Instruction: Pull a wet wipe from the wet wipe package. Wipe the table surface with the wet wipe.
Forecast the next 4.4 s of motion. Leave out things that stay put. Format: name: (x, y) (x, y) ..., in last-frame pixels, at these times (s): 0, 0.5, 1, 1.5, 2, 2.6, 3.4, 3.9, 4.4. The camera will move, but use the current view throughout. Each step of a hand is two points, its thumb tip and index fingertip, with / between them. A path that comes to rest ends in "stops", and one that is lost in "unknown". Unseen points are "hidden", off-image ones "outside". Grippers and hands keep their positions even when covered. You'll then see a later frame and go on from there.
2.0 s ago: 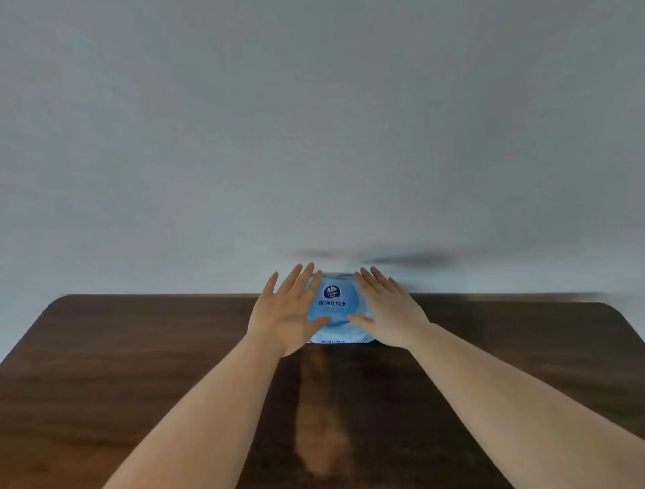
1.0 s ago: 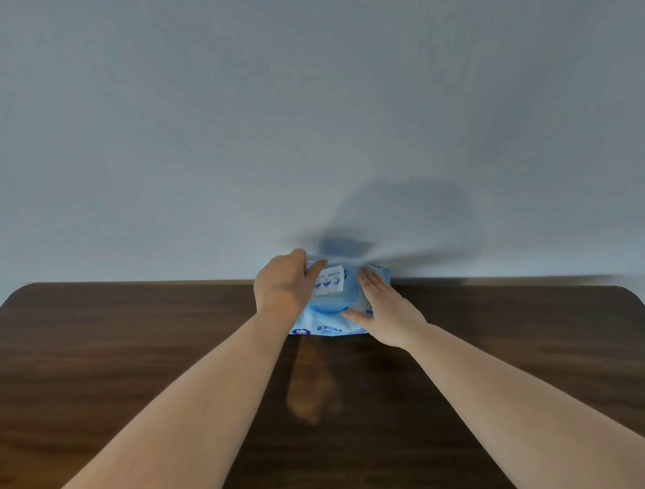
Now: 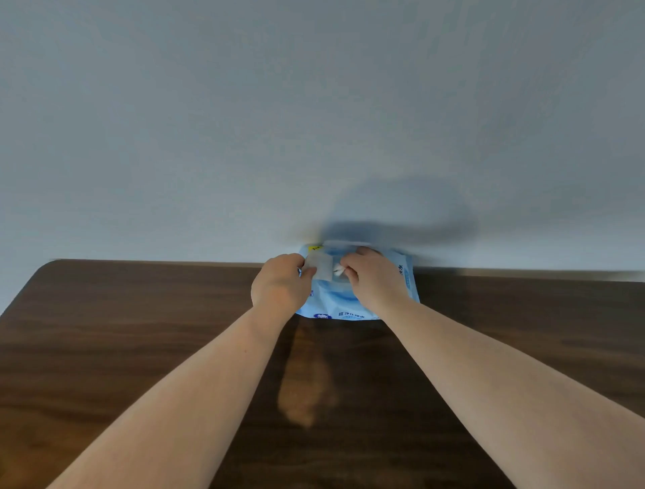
white wet wipe: (339, 270) (363, 267) (325, 287) (251, 302) (210, 358) (182, 371) (33, 358) (224, 350) (493, 368)
left hand: (308, 261)/(302, 277) (335, 254)/(331, 244) (310, 275)/(316, 254) (239, 312)/(221, 274) (173, 354)/(159, 310) (111, 398)/(83, 358) (50, 475)/outside (156, 426)/(128, 368) (419, 421)/(395, 351)
right hand: (348, 262)/(345, 265) (375, 251)/(382, 251) (340, 281)/(328, 271) (261, 290)/(275, 274) (242, 351)/(244, 336) (147, 391)/(168, 344) outside/(18, 338) (190, 366)/(213, 324) (459, 363)/(481, 335)

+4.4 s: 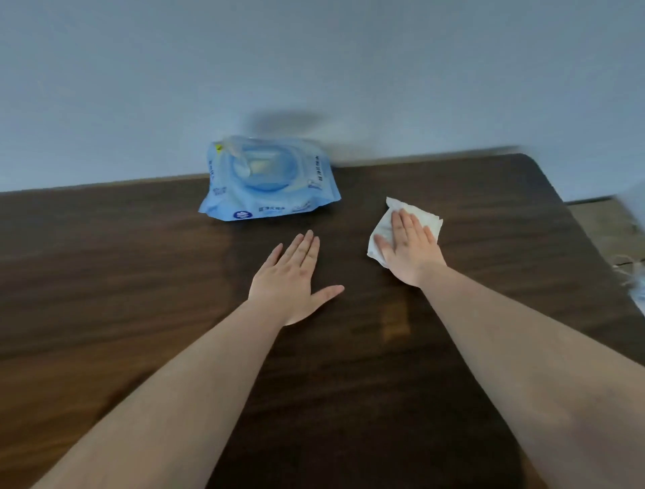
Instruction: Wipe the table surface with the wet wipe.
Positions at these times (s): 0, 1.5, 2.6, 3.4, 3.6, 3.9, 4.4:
white wet wipe: (404, 234) (149, 280) (185, 272) (521, 249) (509, 255) (412, 251) (141, 278)
left hand: (343, 281)/(318, 231) (25, 430)/outside (58, 408)/(13, 369) (390, 308)/(355, 256) (391, 308)/(354, 255) (334, 313)/(296, 264) (10, 460)/outside
right hand: (376, 234)/(395, 210) (113, 300)/(123, 258) (150, 292)/(164, 250) (496, 243)/(513, 225) (485, 251)/(503, 232) (387, 254)/(402, 226) (101, 299)/(119, 256)

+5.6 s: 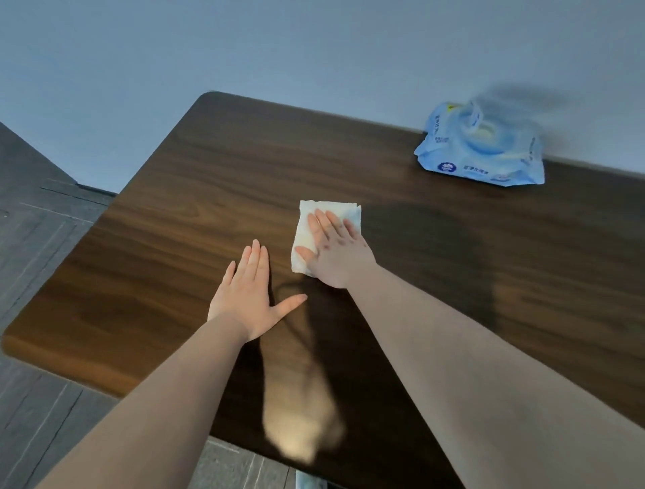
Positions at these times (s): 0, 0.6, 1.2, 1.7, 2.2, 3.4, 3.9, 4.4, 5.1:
white wet wipe: (326, 237) (633, 310) outside (571, 287) (303, 229) (413, 270) outside outside (479, 301)
left hand: (306, 293)/(264, 244) (530, 328)/(494, 257) (600, 334)/(556, 266) (435, 308)/(397, 246) (219, 310)/(180, 262) (348, 340)/(312, 273) (547, 404)/(516, 315) (631, 434)/(586, 342) (356, 359)/(318, 286)
right hand: (301, 243)/(311, 211) (599, 300)/(622, 278) outside (541, 278)/(568, 260) (276, 233)/(294, 204) (383, 269)/(404, 241) outside outside (449, 296)/(473, 269)

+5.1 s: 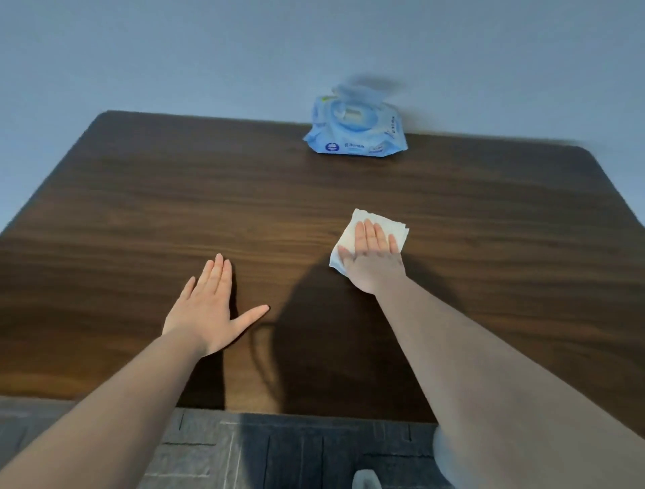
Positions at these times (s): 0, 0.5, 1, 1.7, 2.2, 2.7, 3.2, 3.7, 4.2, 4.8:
white wet wipe: (369, 244) (154, 252) (152, 259) (460, 267) (614, 296) (581, 302) (354, 269) (112, 278) (161, 291) (437, 288)
left hand: (266, 304)/(227, 255) (151, 328)/(108, 286) (155, 330)/(108, 291) (382, 311)/(355, 257) (457, 308)/(425, 257) (454, 310)/(423, 262) (207, 336)/(173, 287) (106, 359)/(49, 318) (111, 360)/(53, 321) (329, 335)/(299, 278)
right hand: (344, 244)/(361, 221) (118, 265)/(137, 233) (118, 276)/(134, 241) (432, 268)/(449, 243) (583, 287)/(606, 272) (551, 293)/(576, 281) (327, 274)/(348, 246) (71, 295)/(94, 257) (126, 309)/(141, 268) (408, 287)/(428, 261)

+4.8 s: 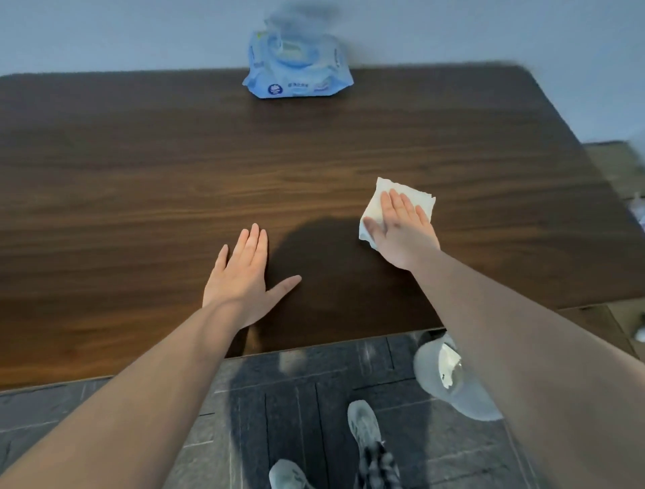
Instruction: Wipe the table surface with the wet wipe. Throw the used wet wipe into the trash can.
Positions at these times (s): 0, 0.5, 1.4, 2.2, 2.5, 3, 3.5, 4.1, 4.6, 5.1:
white wet wipe: (397, 215) (543, 225) (285, 236) (45, 318) (127, 296) (383, 240) (570, 246) outside outside (556, 364)
left hand: (298, 271)/(260, 224) (363, 251)/(323, 210) (161, 321)/(114, 273) (41, 382)/outside (88, 352)/(28, 301) (304, 282)/(269, 232) (471, 266)/(439, 216) (621, 280)/(592, 232) outside outside
right hand: (370, 217)/(386, 192) (516, 217)/(540, 203) (254, 243)/(278, 210) outside/(12, 296) (85, 326)/(97, 274) (354, 248)/(367, 215) (541, 239)/(561, 221) (621, 266)/(643, 249) outside (560, 363)/(558, 352)

